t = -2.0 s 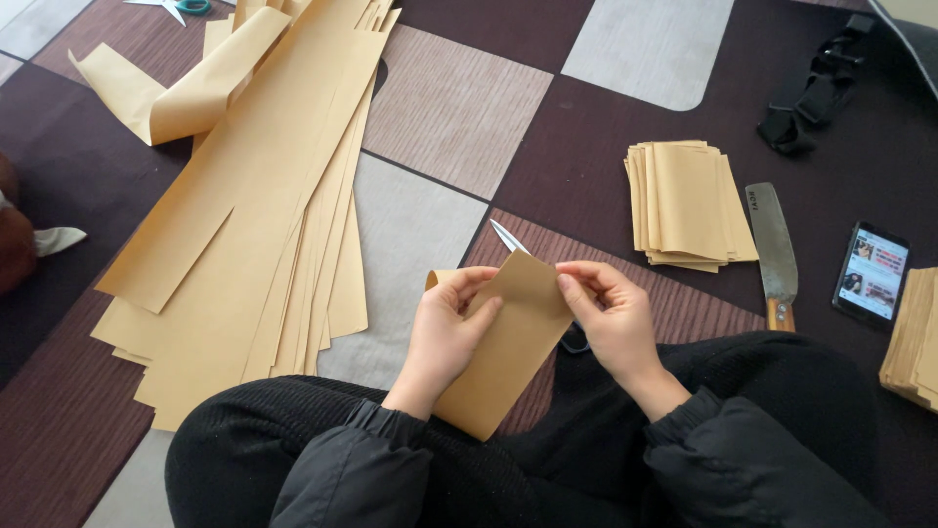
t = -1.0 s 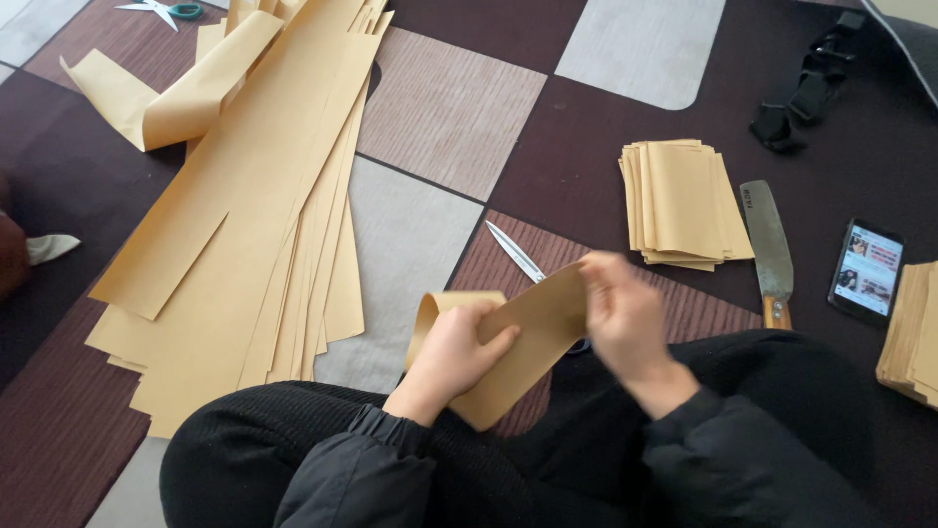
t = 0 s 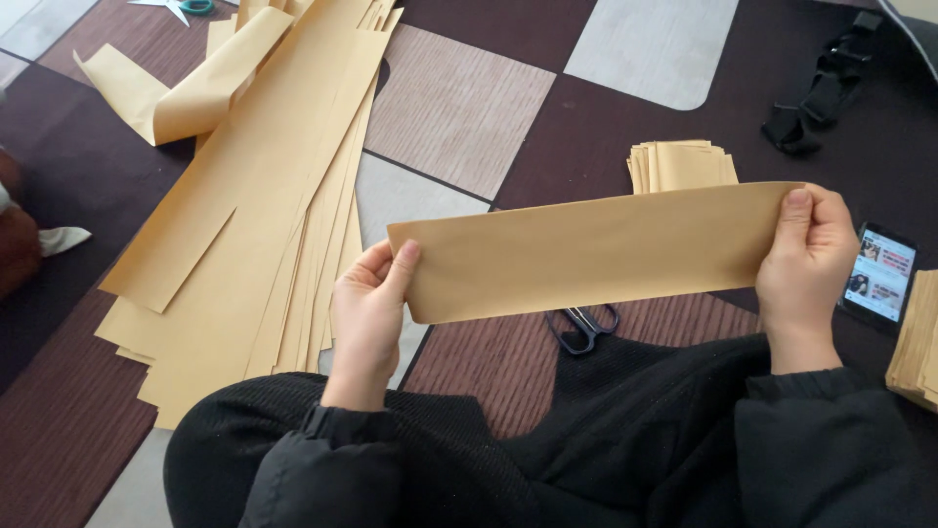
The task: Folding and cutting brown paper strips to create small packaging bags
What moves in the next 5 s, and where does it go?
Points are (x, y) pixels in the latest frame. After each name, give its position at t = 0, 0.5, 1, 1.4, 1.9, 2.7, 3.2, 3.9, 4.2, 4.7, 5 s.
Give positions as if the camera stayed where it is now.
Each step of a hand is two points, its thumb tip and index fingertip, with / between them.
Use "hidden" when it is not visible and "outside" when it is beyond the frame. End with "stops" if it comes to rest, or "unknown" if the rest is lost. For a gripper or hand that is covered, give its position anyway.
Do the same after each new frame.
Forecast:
brown paper strip: (586, 254) (583, 252) (578, 253) (565, 255) (507, 295) (544, 274) (548, 298) (568, 278) (557, 271) (382, 262) (387, 240)
large scissors with dark blue handles: (572, 315) (572, 315) (572, 315) (572, 315) (572, 315) (572, 315) (572, 315) (572, 315) (572, 315) (572, 315) (535, 290)
left hand: (411, 246)/(419, 236) (381, 238)/(389, 234) (372, 230)/(397, 244) (367, 237)/(387, 241) (425, 250)/(435, 241) (541, 297)/(539, 301) (530, 292)/(536, 293) (503, 276)/(480, 229) (497, 267)/(498, 246) (271, 206)/(290, 198) (259, 159)/(285, 146)
right hand: (803, 192)/(784, 199) (795, 192)/(780, 195) (785, 191)/(771, 193) (759, 193)/(748, 194) (636, 237)/(636, 221) (552, 294)/(555, 287) (560, 289)/(563, 263) (631, 243)/(629, 237) (579, 280)/(583, 264) (593, 287)/(593, 274) (587, 314)/(589, 287)

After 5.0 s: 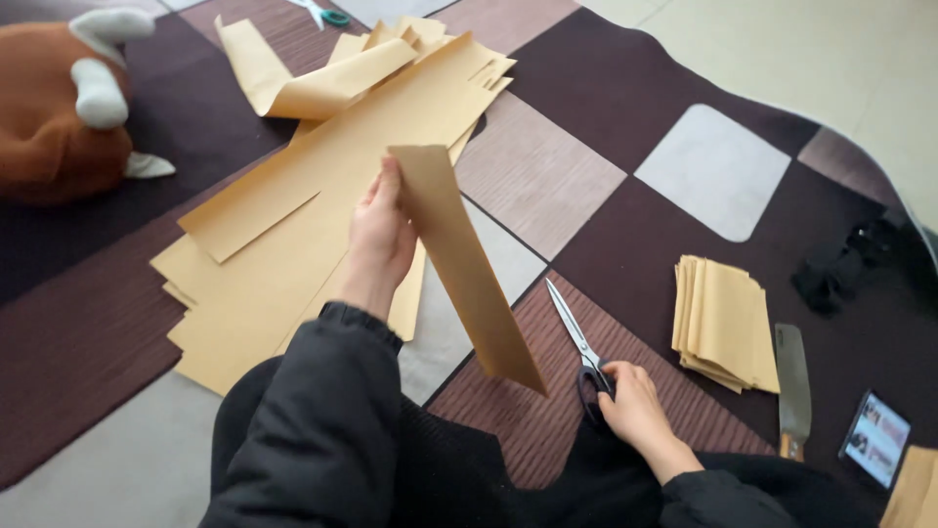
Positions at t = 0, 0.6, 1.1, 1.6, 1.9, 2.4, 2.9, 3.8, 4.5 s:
brown paper strip: (463, 267) (451, 244) (442, 251) (442, 250) (462, 255) (502, 270) (498, 272) (491, 274) (489, 276)
large scissors with dark blue handles: (588, 355) (535, 381) (448, 454) hidden (368, 456) (408, 417) (432, 403) (493, 367) (521, 348)
left hand: (387, 161)/(406, 157) (387, 141)/(412, 139) (395, 139)/(426, 144) (393, 138)/(426, 145) (439, 151)/(462, 157) (492, 176)/(499, 207) (489, 180)/(497, 211) (487, 181)/(503, 195) (489, 184)/(505, 192)
right hand: (599, 396)/(606, 370) (602, 385)/(593, 390) (636, 481)/(556, 427) (565, 423)/(529, 447) (595, 460)/(529, 429) (609, 434)/(528, 405) (610, 404)/(531, 408) (573, 402)/(536, 420) (581, 386)/(541, 414)

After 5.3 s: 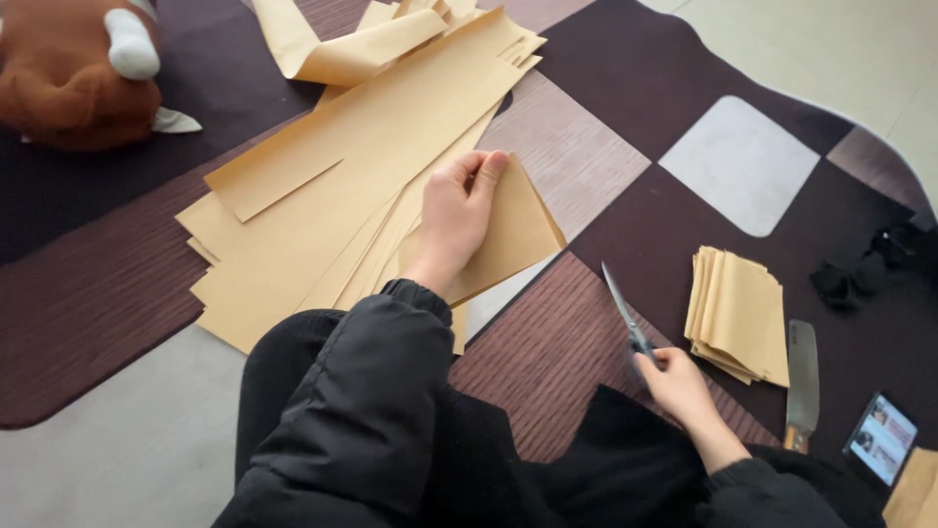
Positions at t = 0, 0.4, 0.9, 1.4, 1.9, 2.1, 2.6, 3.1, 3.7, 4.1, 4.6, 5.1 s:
brown paper strip: (506, 242) (558, 307) (554, 322) (623, 293) (722, 317) (595, 338) (624, 309) (624, 331) (612, 344) (611, 350) stops
brown paper strip: hidden hidden (616, 303) (600, 288) (585, 274) stops
large scissors with dark blue handles: (635, 330) (675, 375) stops
left hand: (500, 154)/(507, 167) (585, 239)/(575, 250) (587, 249)/(588, 258) (576, 247)/(583, 243) (594, 259)/(607, 323) (617, 268)/(627, 310) (630, 271)/(614, 268) (663, 309)/(633, 312) (614, 324)/(605, 314) (628, 320)/(617, 309) (620, 296)/(610, 298) (616, 297)/(607, 301)
right hand: (628, 359)/(644, 355) (541, 381)/(540, 352) (573, 356)/(569, 351) (703, 327)/(694, 327) (711, 330)/(688, 328) (629, 353)/(623, 352) (650, 328)/(645, 331) (642, 340)/(643, 340) (669, 321)/(675, 312) (671, 320)/(667, 322) stops

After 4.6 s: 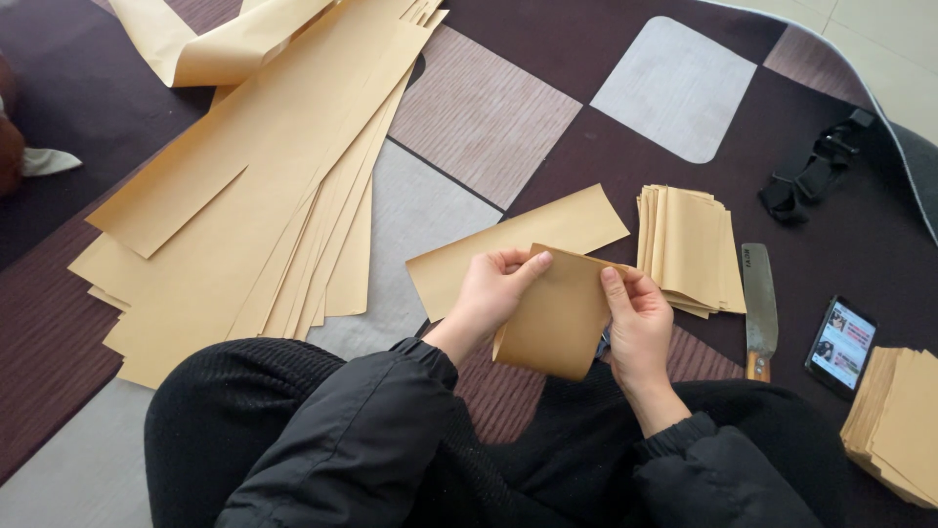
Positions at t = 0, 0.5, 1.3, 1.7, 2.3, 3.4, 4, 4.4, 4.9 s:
brown paper strip: (557, 315) (555, 315) (541, 312) (541, 326) (564, 301) (527, 280) (523, 328) (535, 309) (533, 296)
left hand: (553, 257)/(547, 260) (551, 258)/(545, 263) (545, 269)/(540, 266) (558, 281)/(555, 277) (540, 305)/(521, 298) (488, 216)/(488, 219) (545, 296)/(535, 291) (542, 300)/(535, 292) (529, 285)/(519, 282)
right hand: (608, 271)/(607, 271) (609, 271)/(607, 273) (583, 282)/(599, 264) (570, 288)/(572, 279) (625, 266)/(622, 264) (608, 274)/(607, 273) (553, 297)/(554, 282) (555, 298)/(560, 288) (580, 289)/(582, 285)

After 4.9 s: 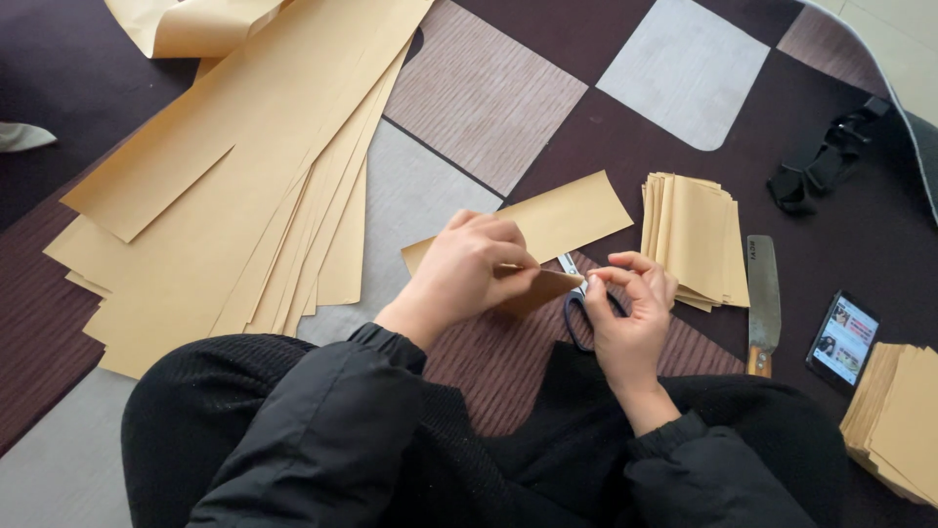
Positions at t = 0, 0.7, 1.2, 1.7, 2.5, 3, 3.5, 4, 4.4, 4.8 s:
brown paper strip: (539, 289) (541, 289) (532, 284) (525, 280) (504, 263) (480, 234) (427, 229) (409, 225) (423, 219) (435, 223)
large scissors with dark blue handles: (579, 282) (579, 282) (579, 282) (579, 282) (575, 280) (558, 286) (576, 352) (497, 398) (487, 401) (490, 395)
left hand: (535, 277)/(525, 274) (539, 278)/(526, 276) (527, 265)/(517, 265) (517, 253)/(508, 249) (478, 191)/(495, 204) (450, 150)/(473, 150) (394, 132)/(426, 159) (359, 138)/(404, 149) (372, 134)/(409, 159) (384, 134)/(408, 177)
right hand: (589, 282)/(591, 278) (570, 283)/(573, 279) (577, 276)/(579, 273) (584, 273)/(591, 274) (580, 294)/(588, 285) (552, 329)/(581, 307) (562, 465)/(570, 357) (555, 478)/(492, 410) (539, 480)/(484, 405) (541, 468)/(489, 399)

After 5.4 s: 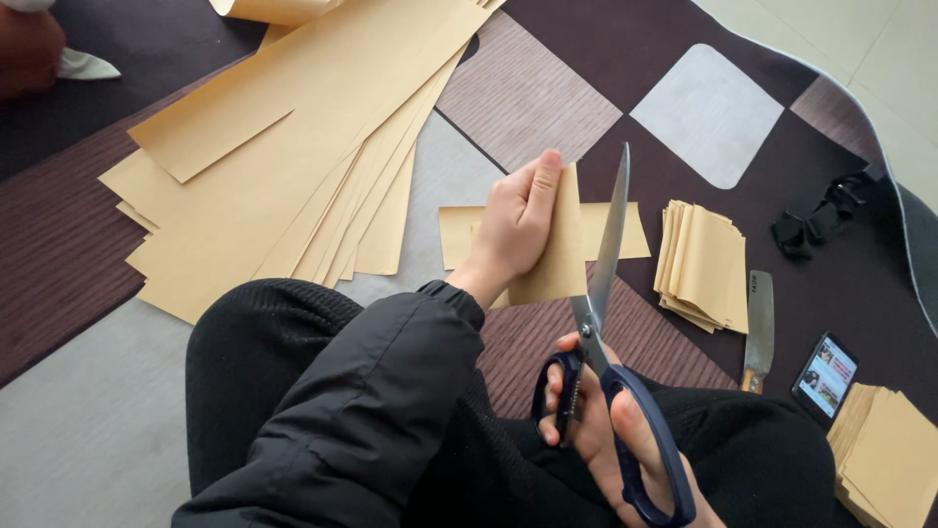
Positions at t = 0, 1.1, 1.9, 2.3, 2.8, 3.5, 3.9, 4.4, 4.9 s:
brown paper strip: (557, 246) (561, 244) (560, 242) (557, 242) (559, 242) (529, 244) (525, 255) (723, 252) (724, 261)
large scissors with dark blue handles: (588, 329) (588, 326) (587, 325) (582, 327) (594, 324) (502, 316) (529, 333) stops
left hand: (552, 156)/(537, 205) (550, 156)/(537, 203) (541, 159)/(543, 201) (540, 159)/(541, 200) (541, 157)/(540, 201) (472, 171)/(487, 193) (467, 199)/(478, 217) (493, 230)/(484, 222) (482, 242)/(473, 197)
right hand: (619, 400)/(563, 346) (623, 385)/(568, 350) (629, 385)/(562, 351) (603, 389)/(556, 353) (607, 385)/(568, 349) (558, 340)/(553, 315) (566, 290)/(574, 265) (737, 292)/(736, 286) (696, 261)/(696, 257)

